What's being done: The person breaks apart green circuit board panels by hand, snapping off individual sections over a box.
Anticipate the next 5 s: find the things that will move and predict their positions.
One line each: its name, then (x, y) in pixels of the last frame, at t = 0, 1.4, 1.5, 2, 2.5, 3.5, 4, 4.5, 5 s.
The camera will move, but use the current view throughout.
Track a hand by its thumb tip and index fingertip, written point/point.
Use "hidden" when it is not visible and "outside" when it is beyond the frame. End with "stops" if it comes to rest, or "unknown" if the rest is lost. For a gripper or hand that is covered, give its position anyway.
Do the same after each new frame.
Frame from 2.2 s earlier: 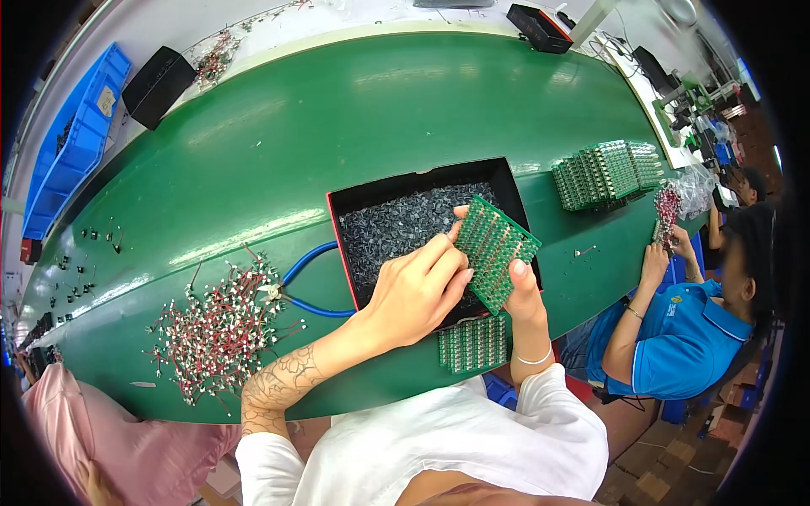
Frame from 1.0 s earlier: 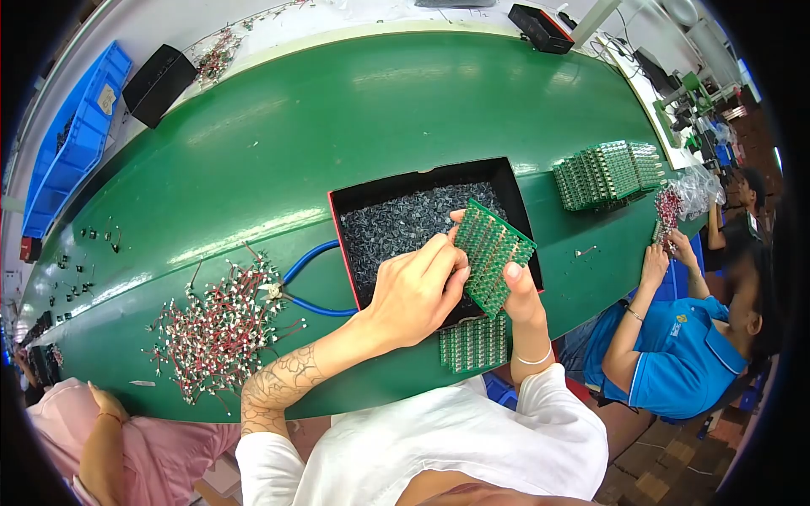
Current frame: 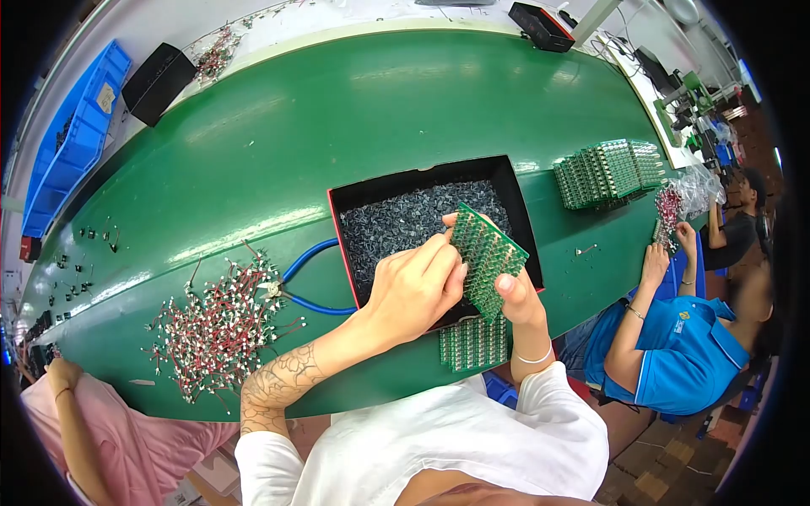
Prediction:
green circuit board panel: (487, 259) (480, 256) (480, 258) (478, 260) (479, 263) (481, 265) (466, 265) (473, 267) (475, 279)
right hand: (489, 282)/(451, 219) (470, 283)/(452, 213) (471, 287)/(452, 214) (470, 291)/(449, 216) (468, 306)/(446, 221) (473, 305)/(445, 220) (448, 311)/(443, 225) (458, 311)/(444, 223) (465, 322)/(440, 231)

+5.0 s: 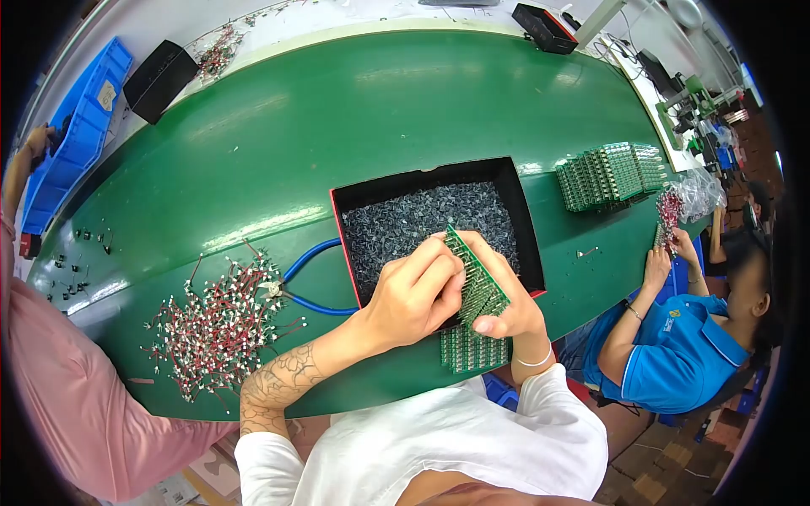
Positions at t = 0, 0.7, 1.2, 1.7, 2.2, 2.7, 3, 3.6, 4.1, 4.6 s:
left hand: (452, 271)/(456, 270) (447, 257)/(443, 253) (442, 257)/(443, 260) (444, 253)/(443, 248) (437, 254)/(437, 259) (459, 261)/(451, 260) (449, 257)/(448, 255) (448, 258)/(452, 255) (443, 259)/(445, 260) (451, 261)/(449, 268)
right hand: (467, 325)/(443, 232) (459, 323)/(445, 229) (457, 324)/(446, 229) (461, 326)/(443, 232) (474, 328)/(442, 234) (475, 314)/(453, 223) (469, 315)/(449, 223) (475, 316)/(453, 230) (495, 311)/(454, 224) (478, 310)/(454, 221)

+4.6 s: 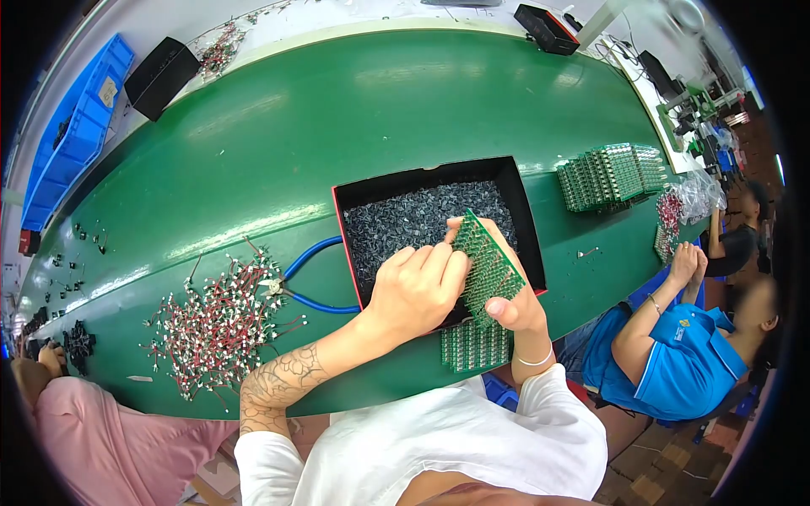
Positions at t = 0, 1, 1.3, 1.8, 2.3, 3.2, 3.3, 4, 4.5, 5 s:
green circuit board panel: (487, 268) (500, 269) (501, 264) (499, 267) (502, 261) (499, 261) (499, 261) (498, 264) (508, 254) (504, 259)
right hand: (480, 307)/(456, 219) (510, 301)/(461, 217) (509, 293)/(464, 214) (501, 297)/(463, 216) (507, 288)/(465, 214) (502, 291)/(466, 209) (503, 290)/(466, 208) (502, 293)/(464, 213) (520, 276)/(472, 207) (514, 279)/(469, 212)

